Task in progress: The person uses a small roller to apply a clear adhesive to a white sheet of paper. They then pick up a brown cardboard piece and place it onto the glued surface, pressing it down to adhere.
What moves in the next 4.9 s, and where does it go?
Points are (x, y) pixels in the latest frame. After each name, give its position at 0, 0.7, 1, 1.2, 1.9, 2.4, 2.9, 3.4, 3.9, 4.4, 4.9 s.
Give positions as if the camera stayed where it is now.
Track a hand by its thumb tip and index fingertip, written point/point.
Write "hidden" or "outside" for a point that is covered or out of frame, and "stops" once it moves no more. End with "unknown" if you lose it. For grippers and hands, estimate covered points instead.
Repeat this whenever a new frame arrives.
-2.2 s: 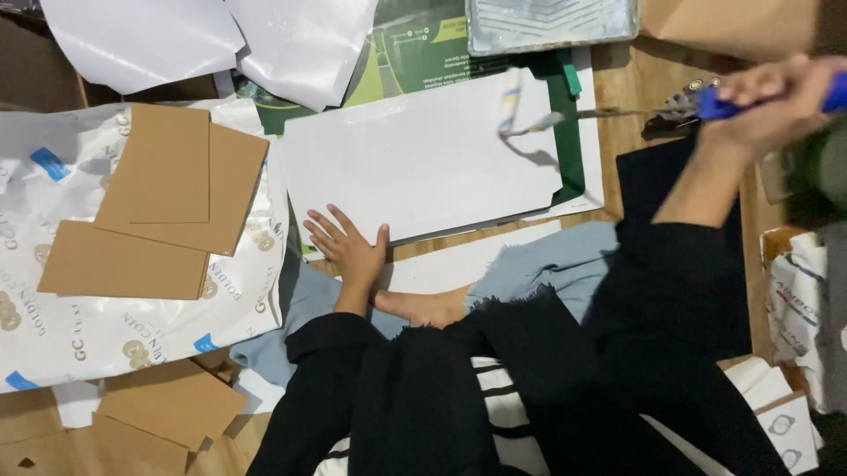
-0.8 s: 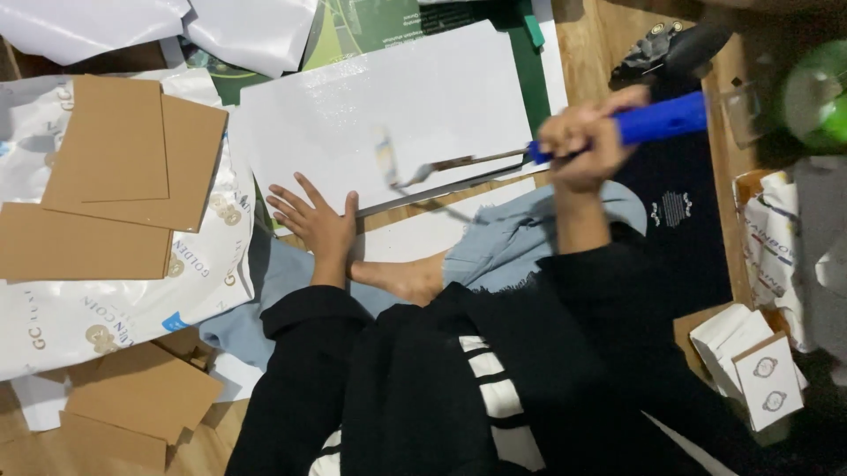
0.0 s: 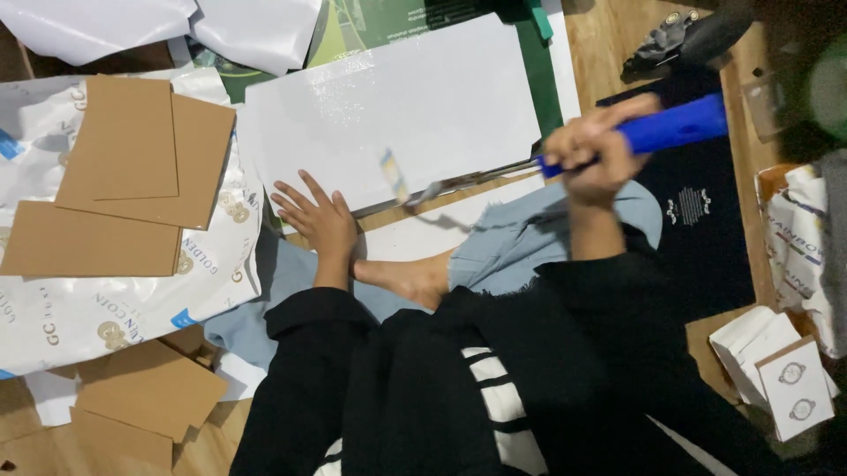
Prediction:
small paint roller with blue handle: (545, 163) (708, 134) (746, 128) (771, 109) (690, 99) (720, 73) (600, 149) (728, 161) (729, 145) (397, 167) (405, 186)
left hand: (333, 193)/(298, 173) (331, 193)/(297, 173) (330, 192)/(296, 173) (329, 192)/(296, 172) (330, 192)/(297, 173) (334, 192)/(299, 174) (335, 192)/(300, 173) (333, 191)/(298, 172) (309, 191)/(296, 179) (240, 198)/(263, 193) (221, 208)/(251, 192)
right hand: (589, 125)/(604, 132) (787, 94)/(788, 103) (846, 85)/(818, 105) outside (801, 53)/(771, 65) (817, 38)/(802, 50) (667, 107)/(674, 122) (813, 125)/(808, 146) (816, 104)/(819, 119) (431, 111)/(450, 105) (444, 136)/(460, 157)

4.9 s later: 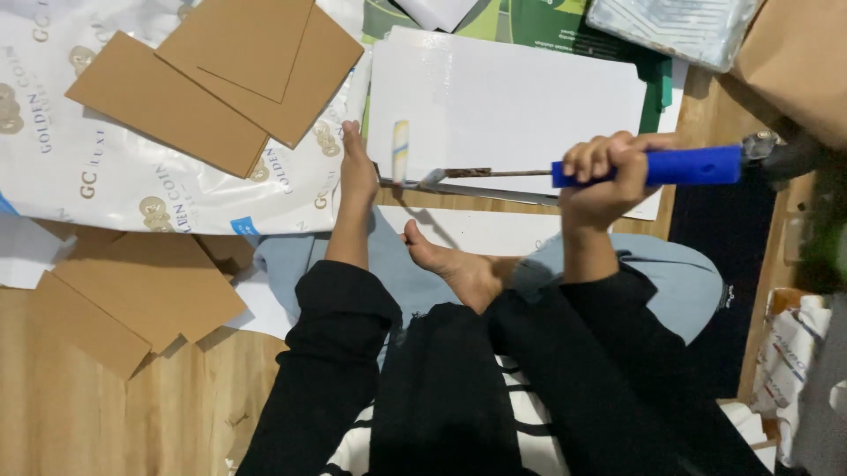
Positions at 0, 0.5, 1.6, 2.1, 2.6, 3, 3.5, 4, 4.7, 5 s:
small paint roller with blue handle: (557, 173) (534, 143) (490, 201) (469, 182) (476, 194) (505, 247) (526, 233) (687, 232) (626, 179) (621, 192)
left hand: (341, 125)/(354, 123) (304, 139)/(335, 101) (305, 129)/(321, 111) (313, 130)/(330, 114) (322, 132)/(341, 117) (325, 131)/(343, 114) (345, 132)/(351, 117) (377, 128)/(354, 114) (369, 123)/(349, 107) (321, 122)/(338, 123)
right hand: (630, 141)/(630, 166) (591, 102)/(600, 126) (515, 239)/(529, 240) (480, 198)/(487, 202) (485, 213)/(492, 219) (505, 277)/(513, 282) (530, 266)/(532, 269) (727, 242)/(734, 248) (688, 152)/(716, 161) (675, 155)/(689, 167)

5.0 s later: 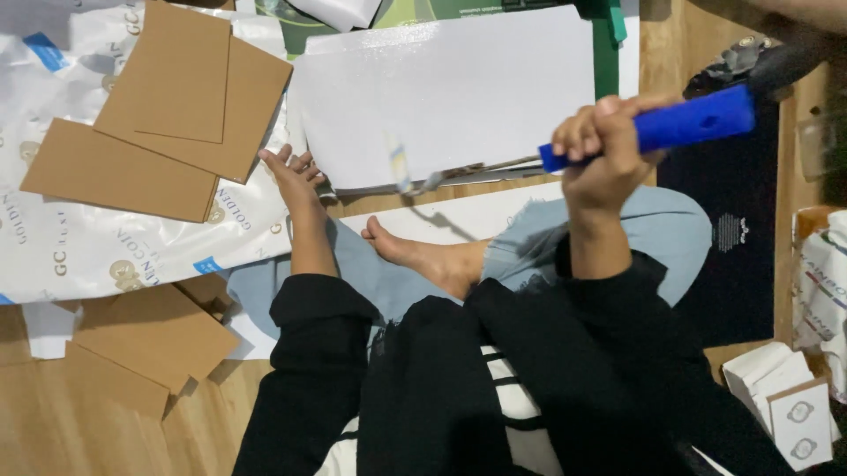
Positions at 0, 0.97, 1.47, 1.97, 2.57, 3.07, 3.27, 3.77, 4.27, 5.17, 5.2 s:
small paint roller with blue handle: (548, 159) (569, 53) (803, 39) (728, 63) (716, 78) (704, 80) (706, 74) (704, 60) (702, 60) (691, 65) (690, 63)
white paper sheet with notched corners: (443, 99) (443, 99) (443, 99) (443, 99) (443, 99) (455, 106) (461, 105) (470, 107) (476, 103) (463, 107) (463, 105)
left hand: (261, 151)/(289, 145) (299, 145)/(317, 154) (307, 149)/(312, 155) (307, 154)/(307, 154) (303, 154)/(306, 155) (293, 144)/(302, 149) (302, 118)/(307, 127) (346, 111)/(329, 109) (337, 125)/(326, 113) (315, 128)/(312, 134) (316, 128)/(314, 133)
right hand: (594, 106)/(611, 116) outside/(629, 22) outside (791, 106)/(782, 89) (784, 113)/(760, 105) (766, 117)/(737, 113) (766, 104)/(734, 93) (764, 89)/(715, 88) (758, 90)/(706, 91) (732, 91)/(692, 90) (732, 91)/(691, 90)

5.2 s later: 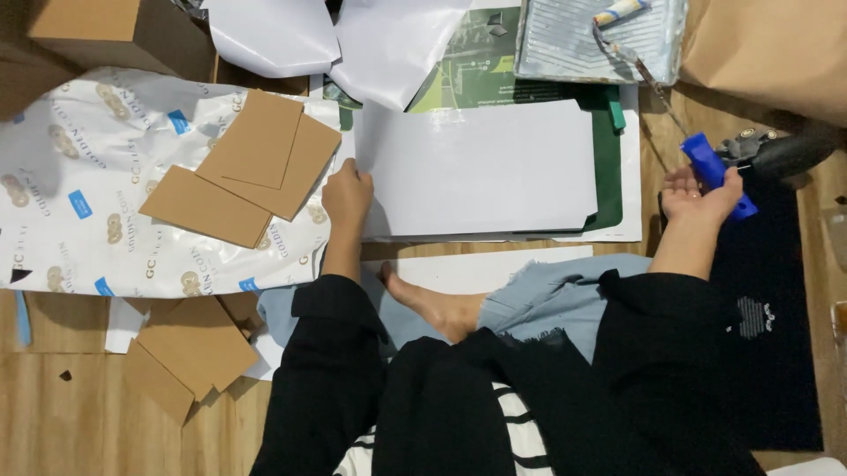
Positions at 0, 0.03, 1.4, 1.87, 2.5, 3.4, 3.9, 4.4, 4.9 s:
white paper sheet with notched corners: (474, 169) (474, 168) (482, 168) (479, 165) (480, 166) (467, 159) (460, 168) (440, 163) (447, 163)
left hand: (356, 179)/(354, 184) (357, 179)/(355, 183) (368, 190)/(370, 178) (367, 186)/(368, 170) (362, 184)/(368, 172) (340, 175)/(349, 172) (340, 184)/(345, 168) (324, 186)/(327, 192) (331, 185)/(334, 190)
right hand: (735, 170)/(700, 168) (735, 170)/(699, 168) (732, 165)/(699, 166) (729, 165)/(700, 166) (735, 161)/(693, 160) (723, 164)/(697, 165) (710, 166)/(698, 167) (631, 161)/(630, 162) (694, 157)/(664, 165)

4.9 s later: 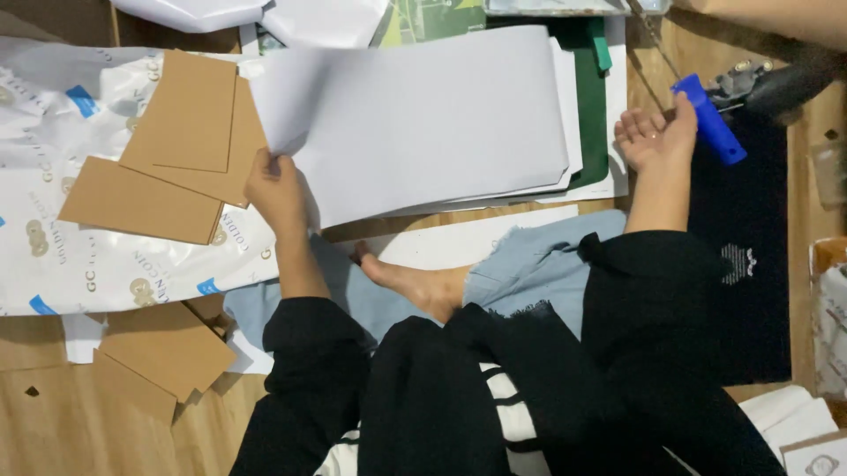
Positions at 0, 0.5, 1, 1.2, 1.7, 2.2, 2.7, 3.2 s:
small paint roller with blue handle: (687, 87) (694, 68) (687, 61) (687, 60) (690, 57) (683, 50) (666, 40) (665, 36)
white paper sheet with notched corners: (410, 123) (416, 135) (411, 126) (412, 122) (412, 46) (377, 19) (361, 7) (309, 8)
left hand: (278, 163)/(283, 169) (290, 181)/(293, 172) (284, 172)/(289, 157) (282, 171)/(286, 154) outside unknown
right hand: (682, 95)/(648, 105) (766, 107)/(747, 105) (758, 100)/(748, 94) (757, 98)/(745, 94) (760, 94)/(747, 90) (754, 88)/(740, 87) (733, 75)/(722, 77) (730, 71)/(718, 75)

